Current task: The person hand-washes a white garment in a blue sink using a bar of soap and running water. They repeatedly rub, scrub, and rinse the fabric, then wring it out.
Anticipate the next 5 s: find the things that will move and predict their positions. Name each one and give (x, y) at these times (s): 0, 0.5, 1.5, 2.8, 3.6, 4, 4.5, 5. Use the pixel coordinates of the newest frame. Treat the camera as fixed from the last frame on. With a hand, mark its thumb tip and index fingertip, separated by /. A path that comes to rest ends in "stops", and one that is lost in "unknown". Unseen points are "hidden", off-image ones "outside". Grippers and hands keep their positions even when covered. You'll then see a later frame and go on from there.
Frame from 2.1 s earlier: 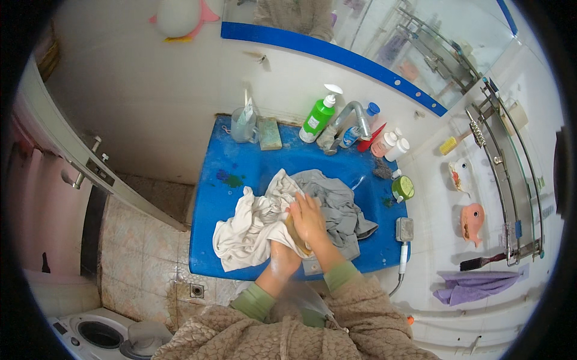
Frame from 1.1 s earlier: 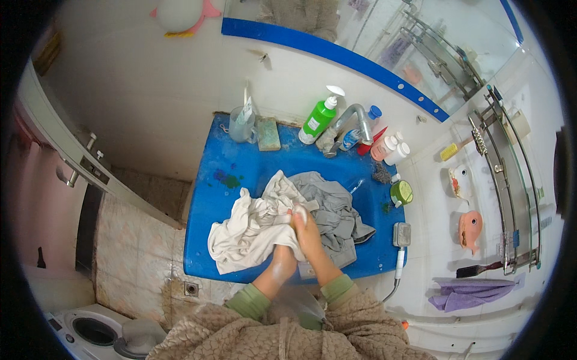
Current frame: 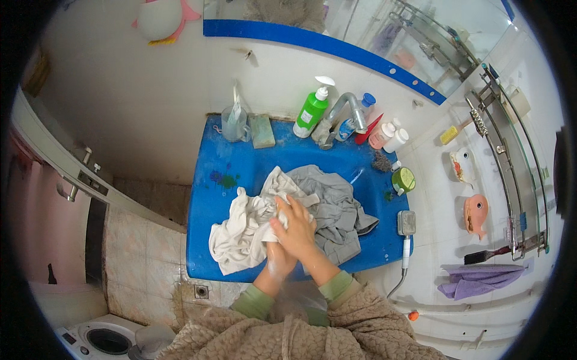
white garment: (255, 221) (255, 221) (259, 224) (261, 224) (261, 222) (261, 218) stops
tan bar of soap: (277, 216) (279, 218) (289, 218) (291, 215) (312, 203) (335, 197) (318, 222) (309, 234)
left hand: (269, 225)/(286, 207) (275, 221)/(284, 205) (271, 220)/(287, 206) (281, 228)/(289, 209) (260, 219)/(285, 210) (253, 220)/(277, 214) (258, 215)/(287, 200) (259, 213)/(287, 200)
right hand: (274, 223)/(280, 202) (272, 233)/(276, 209) (332, 216)/(317, 199) (283, 227)/(292, 194) (315, 205)/(303, 195) (329, 197)/(324, 193) (321, 225)/(310, 206) (304, 235)/(299, 209)

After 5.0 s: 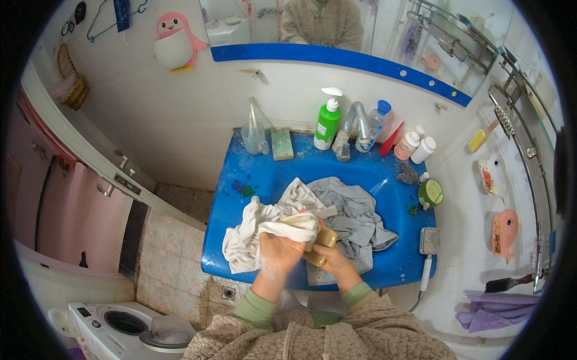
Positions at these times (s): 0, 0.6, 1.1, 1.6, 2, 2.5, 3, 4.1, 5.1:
white garment: (272, 223) (282, 226) (273, 228) (271, 224) (278, 219) (282, 226) (255, 228) (278, 234) (263, 228)
tan bar of soap: (321, 245) (356, 251) (358, 243) (358, 248) (370, 238) (355, 229) hidden (246, 236) (300, 232)
left hand: (269, 220)/(297, 210) (274, 216)/(301, 222) (299, 251)/(295, 261) (313, 245)/(306, 231) (347, 215)/(340, 208) (278, 221)/(290, 209) (255, 237)/(275, 227) (239, 229)/(249, 222) (307, 233)/(296, 210)
right hand: (314, 245)/(315, 220) (356, 251)/(347, 221) (362, 235)/(353, 221) (363, 238)/(353, 227) (379, 230)/(369, 217) (372, 213)/(355, 208) (254, 239)/(256, 220) (301, 238)/(292, 228) (302, 229)/(298, 213)

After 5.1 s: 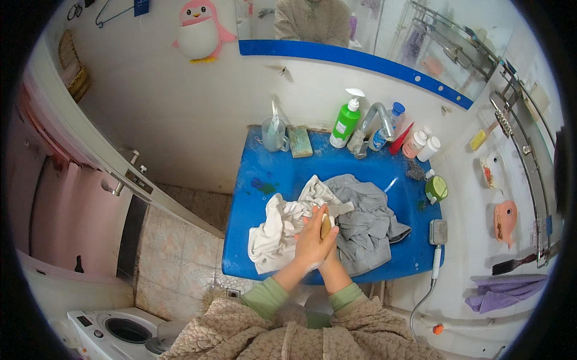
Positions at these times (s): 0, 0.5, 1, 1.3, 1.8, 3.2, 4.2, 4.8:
white garment: (287, 225) (288, 223) (301, 211) (303, 209) (297, 212) (277, 221) (296, 226) (276, 221)
tan bar of soap: (325, 227) (311, 226) hidden hidden hidden (305, 215) (299, 141) (299, 141)
left hand: (334, 227)/(321, 205) (321, 225)/(314, 207) (282, 213)/(296, 207) (274, 214)/(292, 205) (268, 220)/(285, 210) (308, 230)/(302, 217) (270, 206)/(275, 206) (286, 205)/(298, 208)
right hand: (326, 224)/(319, 209) (312, 215)/(305, 205) (289, 220)/(294, 205) (284, 221)/(284, 207) (273, 231)/(279, 212) (296, 217)/(299, 200) (315, 245)/(311, 238) (297, 223)/(304, 220)

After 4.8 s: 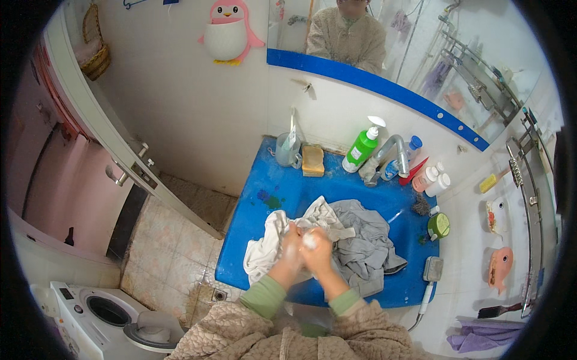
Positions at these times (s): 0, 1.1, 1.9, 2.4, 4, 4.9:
white garment: (278, 236) (303, 242) (283, 235) (298, 238) (297, 235) (292, 233)
left hand: (290, 221)/(301, 227) (278, 220)/(283, 221) (290, 232)/(300, 234) (294, 243)/(298, 238) (284, 227)/(287, 223) (292, 250)/(300, 252)
right hand: (298, 242)/(306, 241) (323, 241)/(324, 240) (287, 239)/(293, 239) (313, 245)/(310, 244) (278, 252)/(285, 248) (302, 237)/(308, 239)

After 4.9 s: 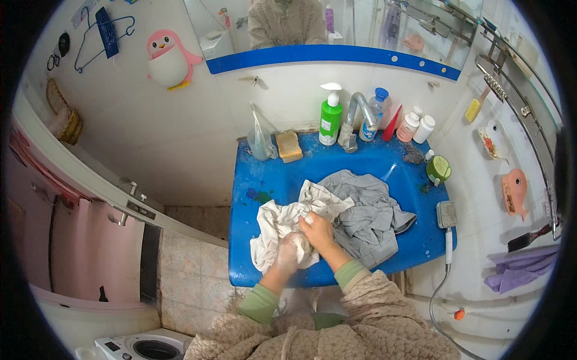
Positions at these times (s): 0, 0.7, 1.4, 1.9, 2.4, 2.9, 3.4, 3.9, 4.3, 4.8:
white garment: (288, 220) (299, 222) (287, 237) (310, 230) (314, 229) (318, 212) (342, 172) (324, 244) (322, 252) (316, 250)
left hand: (294, 238)/(302, 237) (270, 236)/(282, 232) (261, 229)/(267, 219) (227, 220)/(233, 219) (282, 253)/(290, 244) (273, 220)/(273, 216) (235, 130)/(238, 125) (277, 233)/(273, 236) (285, 264)/(276, 250) (289, 257)/(278, 242)
right hand: (298, 221)/(306, 222) (275, 262)/(279, 252) (288, 242)/(295, 220) (411, 208)/(409, 201) (350, 249)/(344, 240) (374, 193)/(369, 193) (441, 114)/(429, 111) (380, 227)/(379, 229) (375, 245)/(377, 237) (363, 240)/(365, 225)

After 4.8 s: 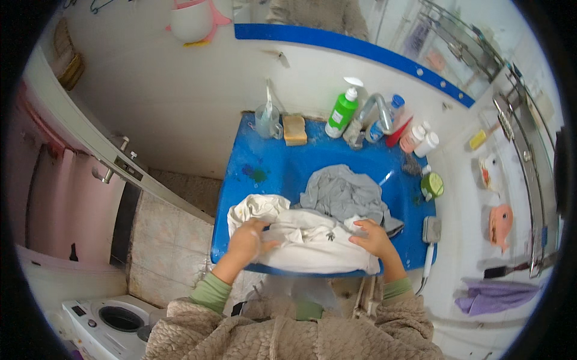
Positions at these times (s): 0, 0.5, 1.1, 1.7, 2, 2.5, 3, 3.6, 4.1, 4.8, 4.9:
tan bar of soap: (295, 128) (292, 125) (290, 125) (296, 160) (300, 182) (307, 222) (309, 216) (288, 246) (315, 241) (306, 244) (305, 242)
left hand: (277, 243)/(267, 225) (310, 244)/(306, 237) (315, 241)/(312, 232) (290, 230)/(304, 231) (274, 221)/(305, 232) (270, 219)/(304, 232) (292, 231)/(305, 237) (286, 229)/(304, 229) (285, 228)/(305, 228) (299, 231)/(307, 227) (299, 229)/(308, 224)
right hand: (352, 238)/(356, 223) (287, 139)/(301, 117) (292, 142)/(302, 114) (317, 181)/(321, 154) (301, 234)/(296, 218) (305, 228)/(309, 209) (301, 223)/(317, 203) (282, 255)/(293, 232) (316, 213)/(332, 202) (338, 230)/(345, 229) (342, 230)/(349, 231)

